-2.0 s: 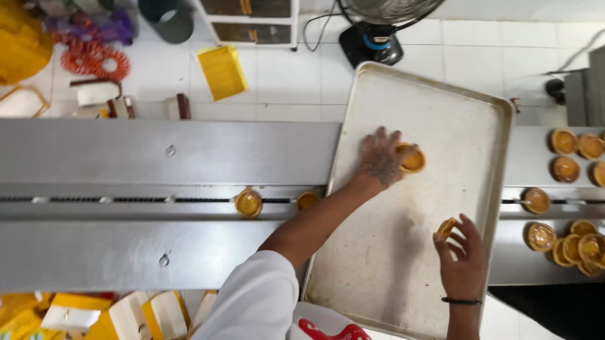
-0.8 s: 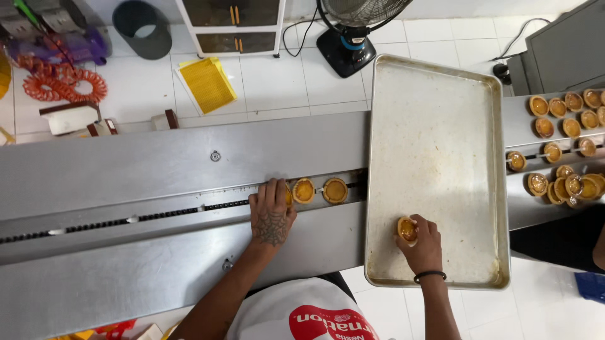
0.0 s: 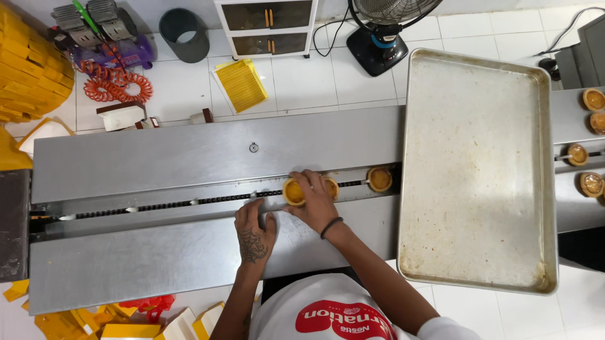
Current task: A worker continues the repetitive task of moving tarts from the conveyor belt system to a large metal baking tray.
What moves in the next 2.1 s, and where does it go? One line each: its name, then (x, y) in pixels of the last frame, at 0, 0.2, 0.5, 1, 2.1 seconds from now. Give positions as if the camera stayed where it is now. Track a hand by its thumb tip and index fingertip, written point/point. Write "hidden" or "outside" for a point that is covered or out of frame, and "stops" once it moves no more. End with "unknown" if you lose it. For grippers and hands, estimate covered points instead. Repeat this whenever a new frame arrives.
empty metal baking tray: (477, 170) (477, 170) (477, 170) (450, 308) (380, 225)
left hand: (269, 218)/(266, 205) (278, 216)/(272, 202) (297, 197)/(298, 182) (373, 259)/(354, 281) (297, 233)/(293, 238)
right hand: (289, 217)/(294, 181) (319, 216)/(325, 191) (446, 279)/(474, 298) outside (383, 266)/(391, 262)

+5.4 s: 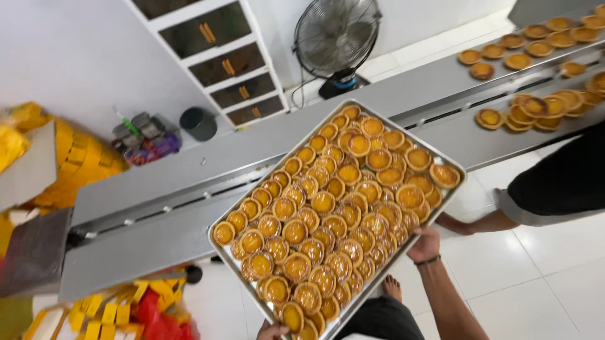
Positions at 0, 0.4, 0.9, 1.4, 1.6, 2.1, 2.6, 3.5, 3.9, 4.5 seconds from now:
metal baking tray full of tarts: (336, 222) (357, 178) (358, 165) (357, 167) (357, 167) (357, 167) (357, 167) (357, 167) (357, 167) (379, 158)
small stack of egg tarts: hidden hidden hidden (287, 217) (286, 201) (290, 196) (216, 210) (156, 200) (163, 202) (163, 202)
stack of egg tarts: hidden hidden hidden hidden (335, 223) (311, 230) (311, 211) (240, 223) (240, 223) (188, 199)
left hand: (294, 327)/(296, 302) (358, 291)/(353, 268) (302, 250)/(297, 229) (285, 239)/(294, 229) (287, 220)/(296, 207) (296, 225)/(302, 206) (228, 212)/(215, 206) (167, 203)/(169, 198) (207, 221)/(209, 201) (196, 203)/(178, 195)
right hand: (416, 236)/(412, 215) (427, 154)/(412, 148) (341, 238)/(327, 212) (327, 237)/(332, 210) (322, 235)/(332, 213) (303, 243)/(309, 219) (307, 204)/(307, 204) (230, 241)/(242, 213) (310, 258)/(304, 264) (387, 249)/(387, 253)

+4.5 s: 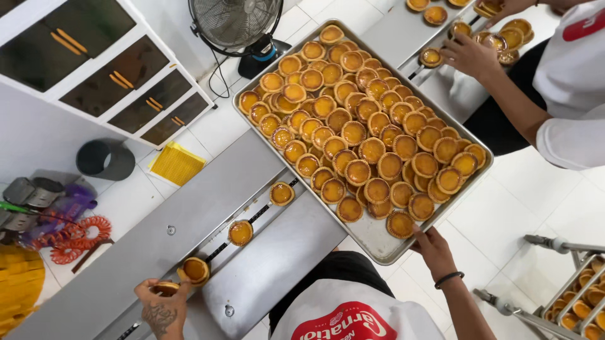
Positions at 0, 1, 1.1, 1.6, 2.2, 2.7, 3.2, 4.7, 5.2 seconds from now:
stack of egg tarts: (168, 287) (215, 256) (236, 235) hidden hidden hidden hidden hidden hidden
egg tart: hidden (400, 225) (400, 225) (400, 225) (400, 225) (397, 231) (394, 236) (244, 242) (207, 261)
egg tart: hidden (349, 211) (349, 211) (349, 211) (349, 211) (349, 211) (338, 202) hidden hidden
left hand: (184, 287)/(155, 291) (235, 237)/(234, 236) (224, 246)/(230, 247) (194, 275)/(202, 272) (237, 247)/(230, 245) (297, 231)/(293, 219) (348, 223)/(335, 192) (216, 276)/(206, 269) (188, 308)/(180, 301)
right hand: (416, 231)/(412, 232) (269, 215)/(269, 203) (273, 208)/(275, 200) (252, 224)/(252, 218) (263, 234)/(258, 221) (375, 236)/(385, 205) (389, 252)/(395, 225) (252, 263)/(246, 241) (216, 279)/(191, 255)

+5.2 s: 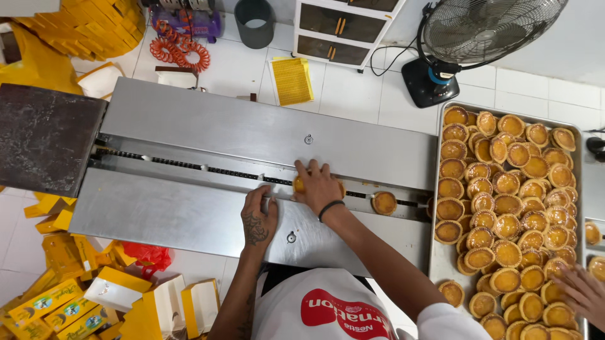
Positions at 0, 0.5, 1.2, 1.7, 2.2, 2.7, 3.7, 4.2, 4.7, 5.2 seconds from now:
egg tart: (302, 184) (379, 198) hidden hidden hidden hidden hidden hidden hidden hidden
egg tart: hidden (267, 169) (327, 186) hidden hidden hidden hidden hidden hidden hidden
egg tart: (451, 293) (451, 293) (422, 303) hidden hidden hidden hidden hidden hidden hidden
stack of egg tarts: hidden hidden hidden hidden (453, 257) (480, 272) (480, 328) outside (380, 245) (417, 257)
small stack of egg tarts: hidden hidden hidden hidden (449, 236) (453, 253) (440, 265) (395, 235) (343, 202) (383, 209)
left hand: (272, 203)/(270, 192) (272, 194)/(270, 181) (415, 220)/(410, 220) (358, 191)/(352, 192) (427, 247)/(444, 223) (441, 260)/(457, 227) (444, 274)/(449, 272) (456, 283)/(464, 278) (329, 211)/(325, 192) (372, 256)/(380, 239)
right hand: (297, 203)/(300, 169) (317, 208)/(316, 181) (434, 308)/(449, 296) (445, 257)/(480, 241) (428, 273)/(456, 251) (466, 272)/(498, 262) (489, 324)/(491, 315) outside/(517, 322) (371, 257)/(388, 237) (398, 259)/(420, 243)

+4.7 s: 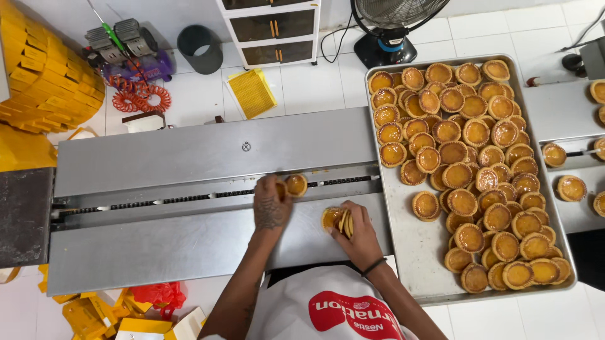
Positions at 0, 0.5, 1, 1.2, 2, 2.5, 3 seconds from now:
stack of egg tarts: (338, 221) (376, 223) (340, 226) (355, 226) (277, 193) (249, 192) (274, 191)
small stack of egg tarts: (281, 189) (303, 184) (303, 184) (303, 184) hidden hidden hidden
left hand: (288, 202)/(279, 186) (335, 234)/(339, 216) (320, 233)/(320, 204) (330, 244)/(334, 225) (280, 212)/(275, 199) (248, 190)/(229, 190) (280, 193)/(271, 186)
right hand: (332, 235)/(344, 212) (358, 229)/(377, 208) (339, 246)/(335, 218) (351, 245)/(348, 215) (370, 242)/(384, 212) (418, 256)/(439, 233) (434, 272)/(468, 259)

